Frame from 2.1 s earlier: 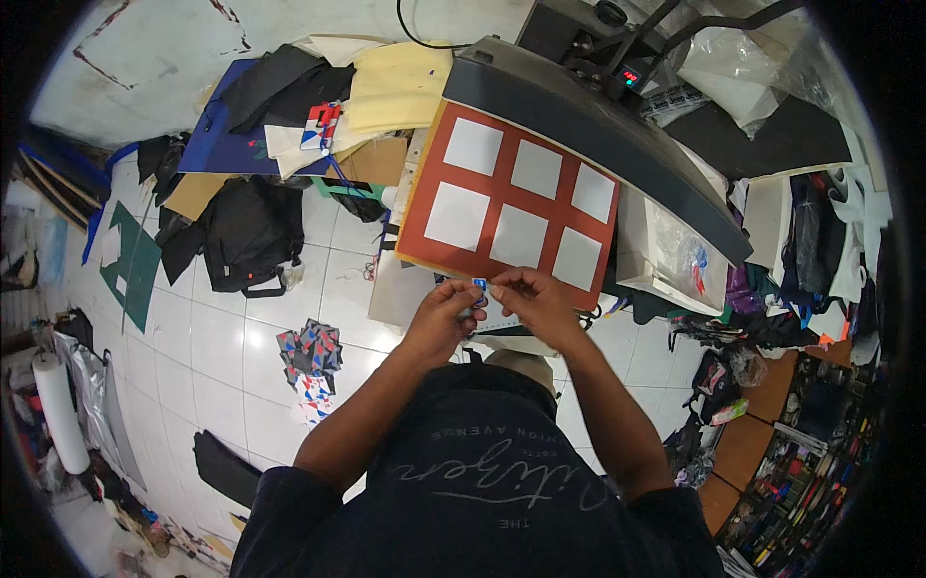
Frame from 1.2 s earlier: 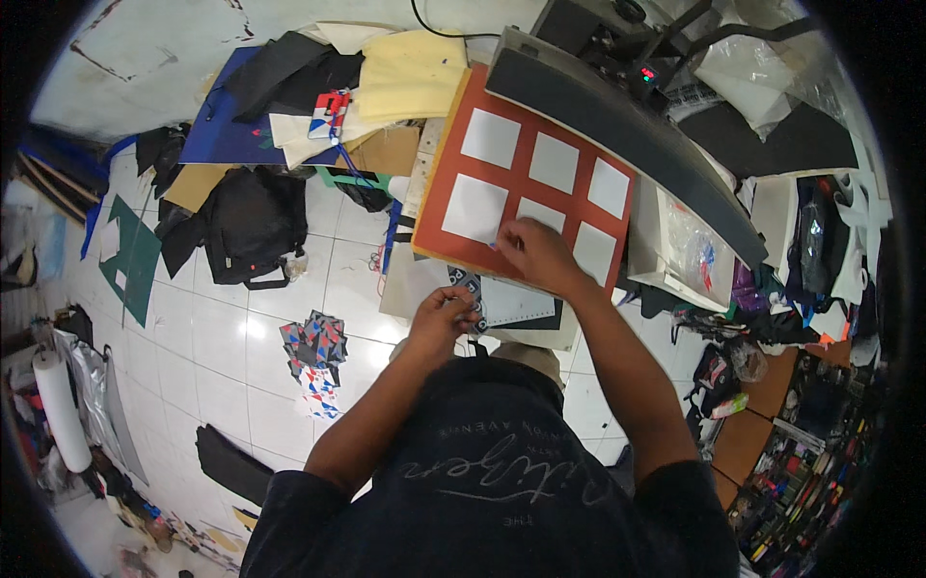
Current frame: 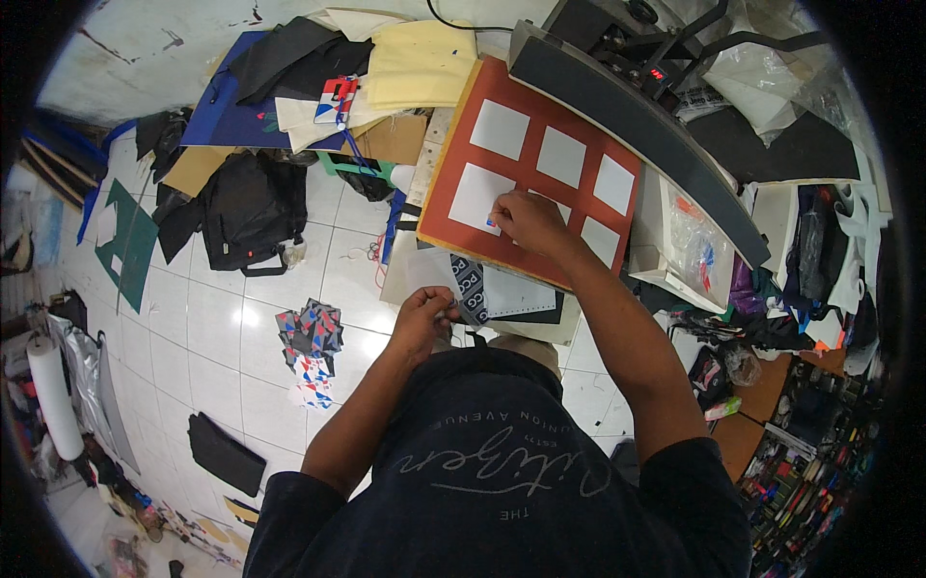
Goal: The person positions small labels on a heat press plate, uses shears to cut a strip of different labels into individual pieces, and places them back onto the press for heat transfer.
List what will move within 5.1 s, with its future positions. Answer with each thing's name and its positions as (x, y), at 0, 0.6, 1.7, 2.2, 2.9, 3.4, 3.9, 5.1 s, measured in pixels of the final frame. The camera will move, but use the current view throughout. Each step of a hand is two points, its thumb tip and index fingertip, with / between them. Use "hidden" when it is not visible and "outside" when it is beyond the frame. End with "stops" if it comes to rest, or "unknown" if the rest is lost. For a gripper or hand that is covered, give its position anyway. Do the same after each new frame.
small blue and red label: hidden hidden (499, 285) (512, 283) (554, 249) stops
left hand: (448, 295)/(448, 293) (448, 298)/(448, 297) (490, 281)/(492, 276) (503, 290)/(503, 284) (495, 295)/(494, 292) (478, 302)/(478, 299) (480, 301)/(481, 301) (472, 299)/(479, 294)
right hand: (500, 218)/(504, 218) (497, 216)/(501, 216) (512, 288)/(513, 280) (520, 289)/(519, 286) (559, 248)/(562, 247) (554, 244)/(555, 244) (553, 244)/(556, 245) (584, 233)/(589, 232)

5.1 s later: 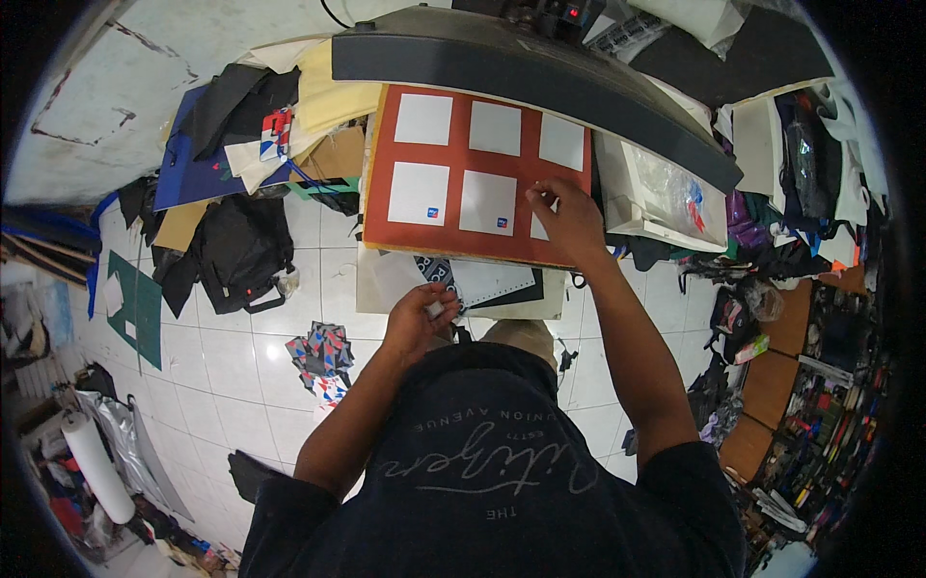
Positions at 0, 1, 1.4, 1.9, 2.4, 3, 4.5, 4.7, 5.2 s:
small blue and red label: hidden (562, 285) (593, 279) (598, 274) (580, 244) (583, 206) (569, 233) stops
left hand: (433, 293)/(443, 286) (534, 273)/(548, 267) (564, 278)/(568, 278) (575, 276)/(573, 272) (544, 290)/(541, 289) (543, 254)/(529, 234) (506, 290)/(501, 285) stops
right hand: (531, 201)/(538, 197) (564, 284)/(563, 275) (595, 286)/(593, 278) (593, 282)/(591, 276) (575, 243)/(576, 238) (579, 207)/(580, 205) (563, 226)/(564, 223) stops

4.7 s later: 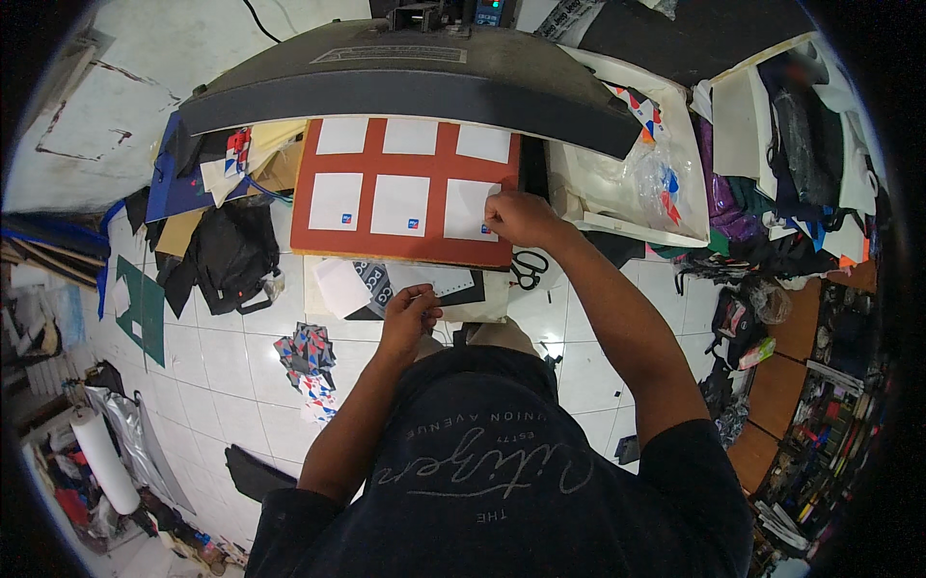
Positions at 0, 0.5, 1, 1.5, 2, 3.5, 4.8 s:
left hand: (430, 294)/(430, 289) (429, 294)/(431, 289) (431, 298)/(432, 292) (432, 300)/(434, 293) (430, 295)/(434, 288) (430, 282)/(440, 275) (470, 162)/(468, 147)
right hand: (492, 222)/(495, 219) (491, 221)/(496, 220) (493, 220)/(497, 220) (494, 224)/(499, 222) (501, 214)/(506, 210) (518, 148)/(520, 146) (501, 150)/(505, 135)

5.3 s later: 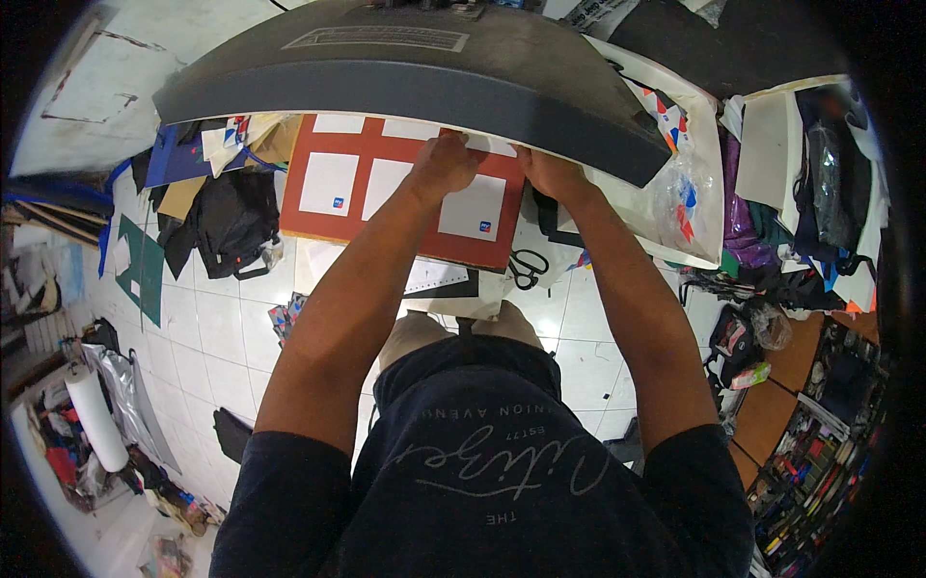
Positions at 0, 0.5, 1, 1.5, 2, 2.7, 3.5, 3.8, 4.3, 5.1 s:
small blue and red label: hidden hidden hidden hidden hidden hidden hidden (405, 251) (356, 250) (346, 230)
left hand: (480, 148)/(480, 138) (467, 152)/(451, 135) (367, 269)/(368, 260) (374, 309)/(373, 301) (373, 316)/(372, 311) (370, 315)/(367, 309) (400, 258)/(425, 254) (387, 259)/(393, 250) (348, 246)/(356, 243) (342, 241)/(346, 234)
right hand: (519, 139)/(525, 124) (531, 135)/(543, 112) (511, 131)/(521, 107) (510, 133)/(517, 113) (510, 130)/(516, 110) (517, 114)/(525, 89) (419, 293)/(417, 275) (416, 255)/(418, 251) (364, 258)/(364, 242) (357, 229)/(367, 222)

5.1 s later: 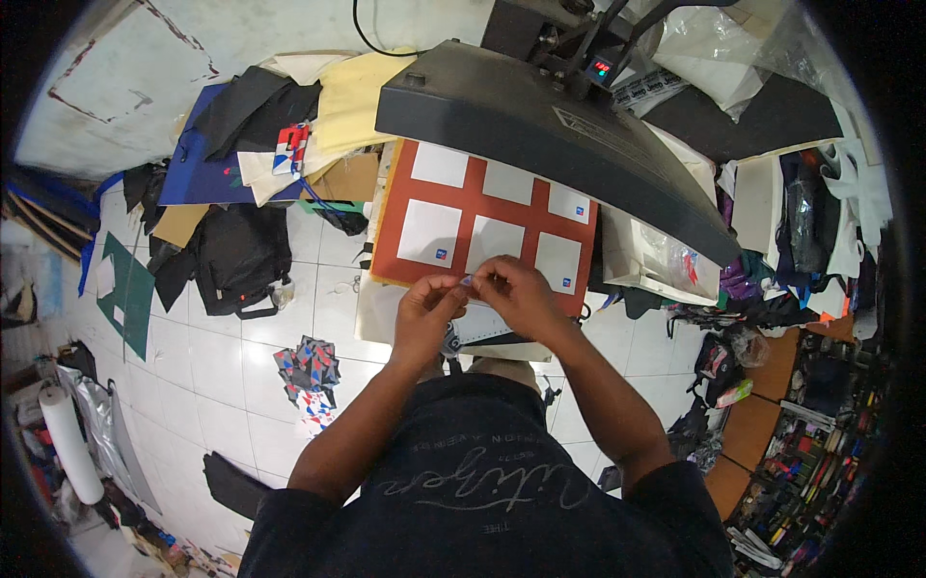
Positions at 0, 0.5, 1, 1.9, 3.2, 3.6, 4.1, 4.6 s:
small blue and red label: (467, 280) (523, 194) (524, 193) (522, 193) (521, 188) (521, 188) (521, 188) hidden
left hand: (459, 291)/(459, 284) (375, 334)/(372, 330) (371, 355)/(367, 352) (367, 365)/(363, 363) (368, 391)/(362, 387) (479, 386)/(468, 382) (512, 373)/(504, 370) (670, 339)/(666, 337)
right hand: (482, 281)/(484, 275) (534, 175)/(540, 161) (530, 183)/(534, 163) (529, 180)/(536, 176) (560, 373)/(561, 370) (589, 440)/(590, 440) (595, 476)/(592, 477) (568, 491)/(559, 494)

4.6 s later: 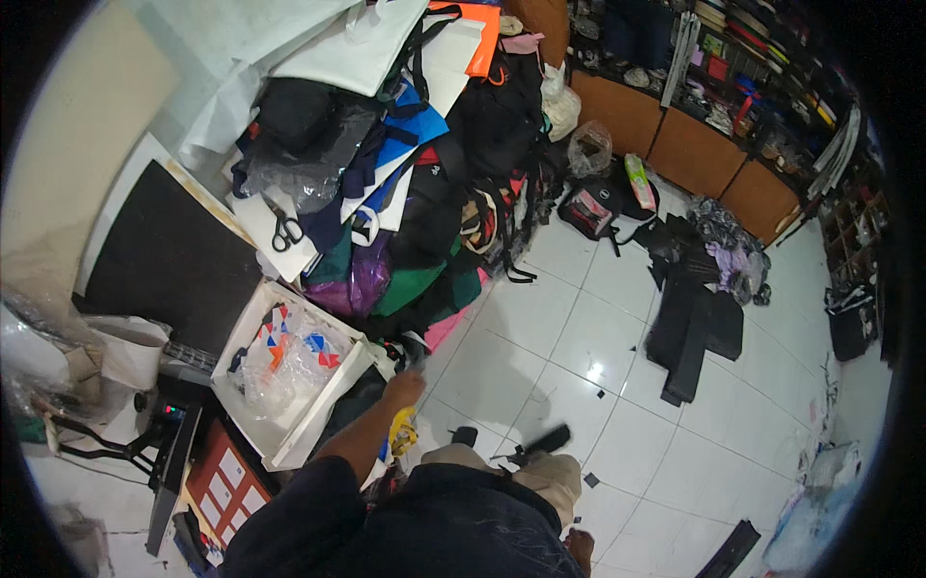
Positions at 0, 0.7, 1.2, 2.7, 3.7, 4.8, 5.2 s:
large black-handled shears: (282, 224) hidden hidden (863, 354) (831, 194) (766, 86) (728, 61)
left hand: (421, 383)/(421, 385) (286, 229)/(280, 232) (472, 232)/(465, 228) (864, 346)/(863, 349) (834, 191)/(833, 195) (747, 142)/(747, 146) (728, 114)/(728, 115)
right hand: (573, 530)/(571, 539) (683, 483)/(681, 491) (634, 484)/(630, 493) (864, 350)/(860, 351) (838, 206)/(834, 206) (767, 101)/(767, 104) (732, 70)/(731, 72)

